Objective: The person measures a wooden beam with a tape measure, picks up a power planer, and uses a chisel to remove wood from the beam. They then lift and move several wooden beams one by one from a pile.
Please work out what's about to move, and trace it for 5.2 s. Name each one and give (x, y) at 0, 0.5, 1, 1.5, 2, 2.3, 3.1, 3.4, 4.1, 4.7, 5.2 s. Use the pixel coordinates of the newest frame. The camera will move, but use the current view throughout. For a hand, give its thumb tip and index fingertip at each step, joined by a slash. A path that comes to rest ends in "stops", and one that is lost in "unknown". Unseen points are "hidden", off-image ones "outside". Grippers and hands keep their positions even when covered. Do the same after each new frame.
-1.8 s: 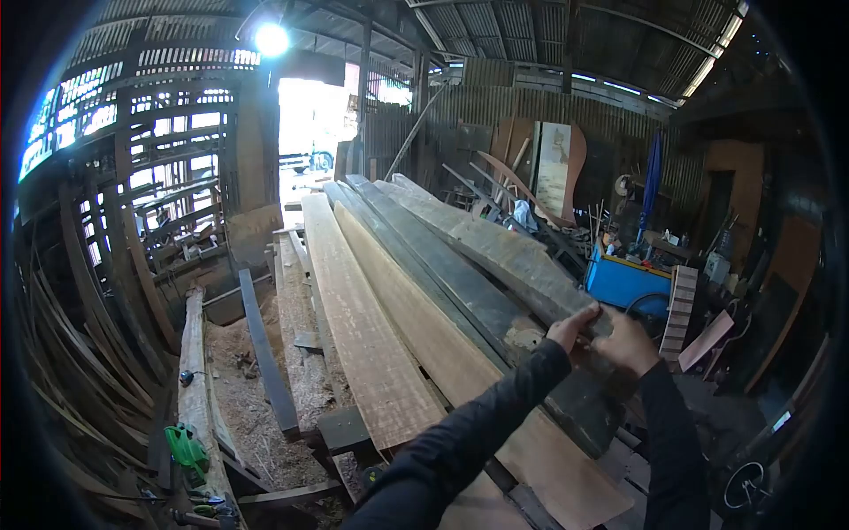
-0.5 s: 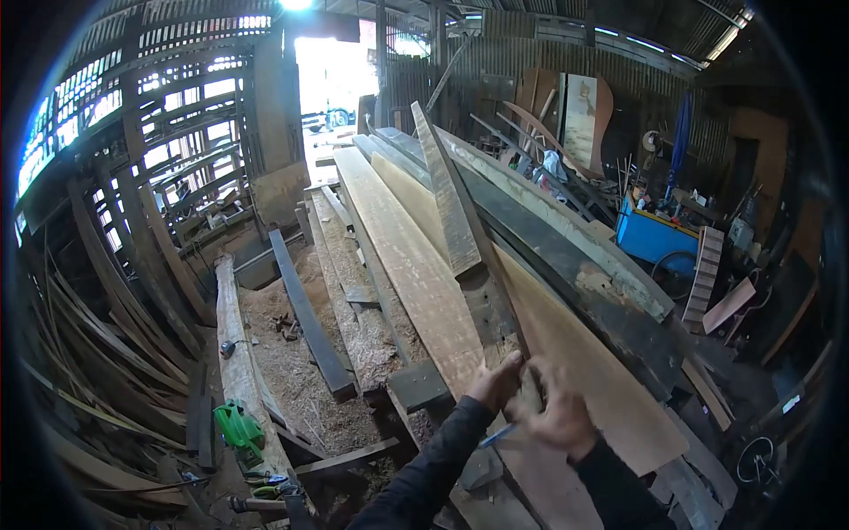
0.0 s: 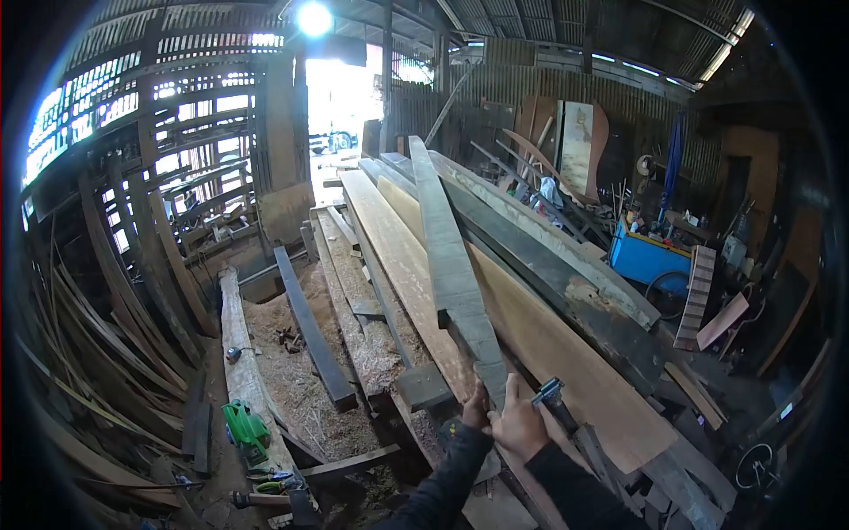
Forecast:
grey weathered beam with notched end: (454, 278) (476, 310) (506, 351) (502, 342) (488, 348) (464, 341) (443, 357) (441, 347) (445, 345) (444, 345) (453, 353)
left hand: (479, 380)/(498, 371) (490, 469)/(506, 460) (487, 402)/(494, 405) (496, 395)/(500, 396) (549, 457)/(562, 457) (549, 466)/(559, 465) (519, 483)/(526, 481) (545, 475)/(538, 474) (547, 476)/(533, 471) (546, 478)/(526, 474) (545, 478)/(523, 475)
right hand: (490, 414)/(517, 373) (564, 510)/(595, 464) (586, 516)/(593, 469) (593, 499)/(570, 509) (559, 522)/(592, 472) (574, 520)/(601, 476) outside/(538, 515) (564, 529)/(557, 520) (576, 517)/(578, 524) (572, 520)/(582, 526) (580, 522)/(550, 520)

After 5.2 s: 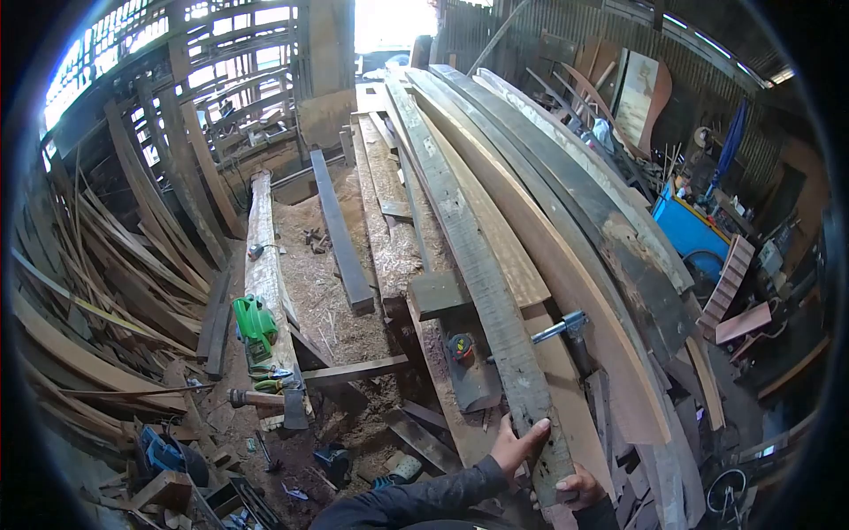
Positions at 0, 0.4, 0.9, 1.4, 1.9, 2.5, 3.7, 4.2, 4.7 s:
grey weathered beam with notched end: (475, 258) (483, 269) (484, 260) (485, 252) (496, 256) (480, 241) (484, 281) (488, 286) (514, 322)
long metal bar clamp: (577, 338) (577, 338) (577, 338) (577, 338) (577, 338) (577, 338) (575, 323) (582, 337) (585, 357)
left hand: (544, 421)/(522, 412) (544, 422)/(525, 411) (545, 423)/(530, 410) (541, 423)/(525, 411) (569, 418)/(525, 409) (552, 433)/(520, 402) (528, 442)/(504, 415) stops
right hand: (566, 483)/(537, 471) (565, 485)/(537, 473) (559, 485)/(542, 462) (563, 476)/(566, 482) (568, 486)/(558, 483) (559, 444)/(534, 436) (546, 356)/(546, 341) (565, 365)/(571, 353) (583, 369)/(592, 364)

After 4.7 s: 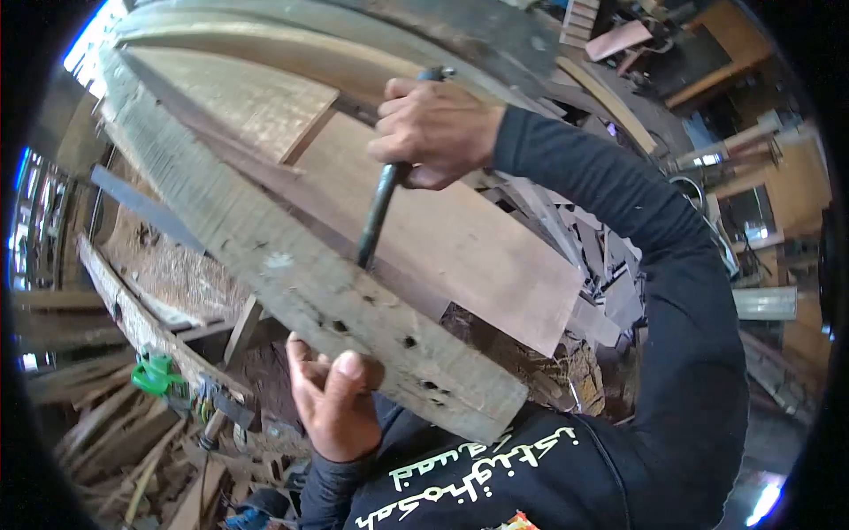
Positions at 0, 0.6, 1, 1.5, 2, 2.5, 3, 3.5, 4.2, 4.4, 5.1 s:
grey weathered beam with notched end: (219, 212) (233, 106) (207, 141) (193, 159) (254, 150) (284, 115) (280, 120) (240, 101) (229, 122) (221, 105) (230, 103)
long metal bar clamp: (405, 146) (550, 118) (528, 127) (497, 119) (581, 241) (771, 343) (761, 325) (750, 199) (564, 100) stops
long light tan plank: (312, 60) (312, 60) (312, 60) (312, 60) (312, 60) (312, 60) (312, 60) (312, 60) (312, 60) (303, 94) (313, 96)
left hand: (351, 362)/(321, 315) (365, 302)/(347, 265) (374, 329)/(349, 285) (344, 349)/(339, 333) (358, 295)/(368, 282) (399, 252)/(404, 257) (405, 238)/(408, 237) (405, 246)/(398, 239) (420, 236)/(411, 243) (422, 238)/(397, 242) (418, 228)/(417, 262)
right hand: (406, 166)/(412, 154) (592, 152)/(627, 159) (563, 139)/(589, 146) (561, 143)/(583, 143) (721, 314)/(731, 295) unknown

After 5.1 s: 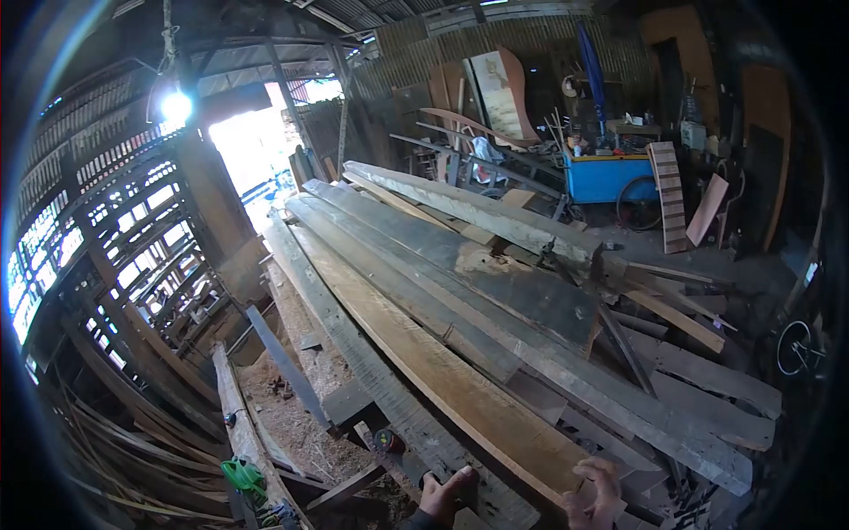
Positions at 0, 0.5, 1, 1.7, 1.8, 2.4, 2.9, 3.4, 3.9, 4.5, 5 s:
grey weathered beam with notched end: (365, 364) (353, 361) (360, 366) (355, 385) (356, 382) (370, 389) (335, 343) (329, 336) (327, 343) (324, 359) (343, 369)
long light tan plank: (424, 360) (416, 350) (409, 336) (426, 349) (397, 324) stops
left hand: (465, 462)/(458, 482) (466, 469)/(447, 468) (471, 469)/(451, 470) (454, 492)/(459, 484) (452, 493)/(461, 485) (403, 497)/(417, 489) (379, 497)/(398, 493) (344, 491)/(362, 487) (364, 502)/(377, 498) (407, 523)/(411, 518) (441, 527)/(446, 522)
right hand: (570, 493)/(583, 470) (540, 480)/(544, 471) (531, 485)/(536, 475) (548, 498)/(564, 479) (515, 528)/(531, 514) outside/(508, 495) (466, 522)/(501, 492) (470, 523)/(503, 491) (459, 525)/(500, 495) (466, 526)/(505, 493) (503, 523)/(536, 492)

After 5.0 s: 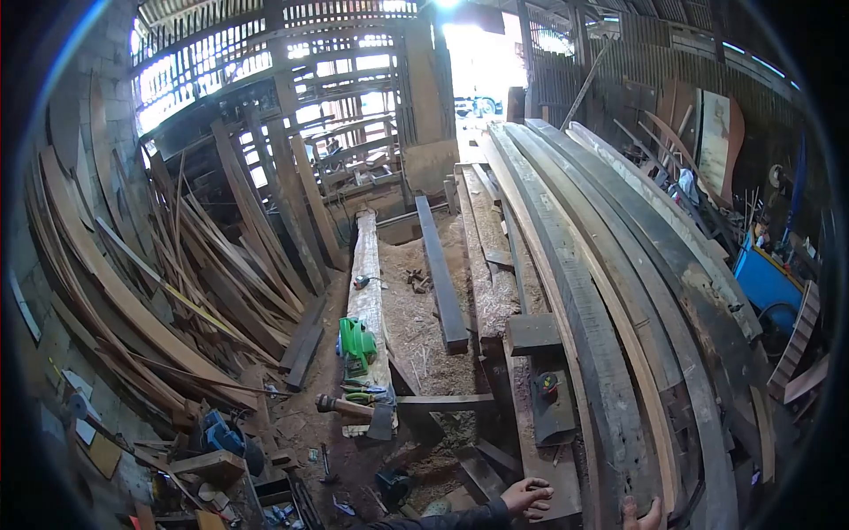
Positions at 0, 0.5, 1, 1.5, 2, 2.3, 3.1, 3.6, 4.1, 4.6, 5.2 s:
grey weathered beam with notched end: (584, 302) (585, 304) (578, 304) (574, 291) (571, 294) (568, 291) (582, 293) (605, 343) (607, 342) (584, 304) (560, 315)
left hand: (551, 488)/(547, 486) (554, 489)/(550, 487) (549, 488)/(545, 486) (548, 484)/(546, 481) (545, 485)/(542, 484) (545, 486)/(543, 484) (543, 491)/(540, 489) (555, 492)/(551, 487) (586, 472)/(583, 468) (616, 463)/(590, 458) (576, 472)/(577, 470)
right hand: (626, 504)/(651, 491) (631, 505)/(637, 493) (631, 505)/(641, 498) (630, 501)/(638, 494) (629, 505)/(634, 500) (628, 507)/(632, 502) (625, 508)/(633, 500) (625, 507)/(628, 494) (633, 503)/(637, 493) (598, 517)/(618, 502) (549, 529)/(584, 508)

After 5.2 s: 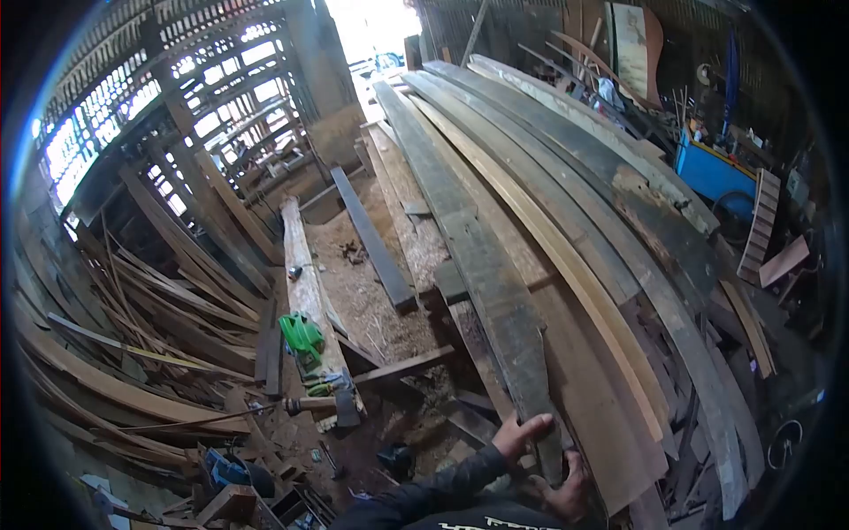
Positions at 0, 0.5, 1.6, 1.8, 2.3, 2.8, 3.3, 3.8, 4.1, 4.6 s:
grey weathered beam with notched end: (478, 254) (488, 271) (465, 254) (472, 258) (465, 260) (457, 258) (457, 265) (444, 247) (448, 240) (488, 226)
left hand: (544, 416)/(547, 411) (543, 418)/(544, 412) (532, 422)/(541, 416) (529, 426)/(542, 418) (510, 434)/(531, 420) (525, 423)/(518, 399) (523, 423)/(519, 401) (523, 421)/(518, 401) (536, 416)/(520, 395) (582, 401)/(544, 372)
right hand: (534, 480)/(565, 451) (559, 480)/(567, 452) (549, 462)/(529, 457) (546, 460)/(534, 459) (521, 471)/(525, 451) (509, 470)/(539, 435) (512, 472)/(547, 433) (507, 475)/(546, 432) (533, 477)/(526, 452) (607, 427)/(586, 430)

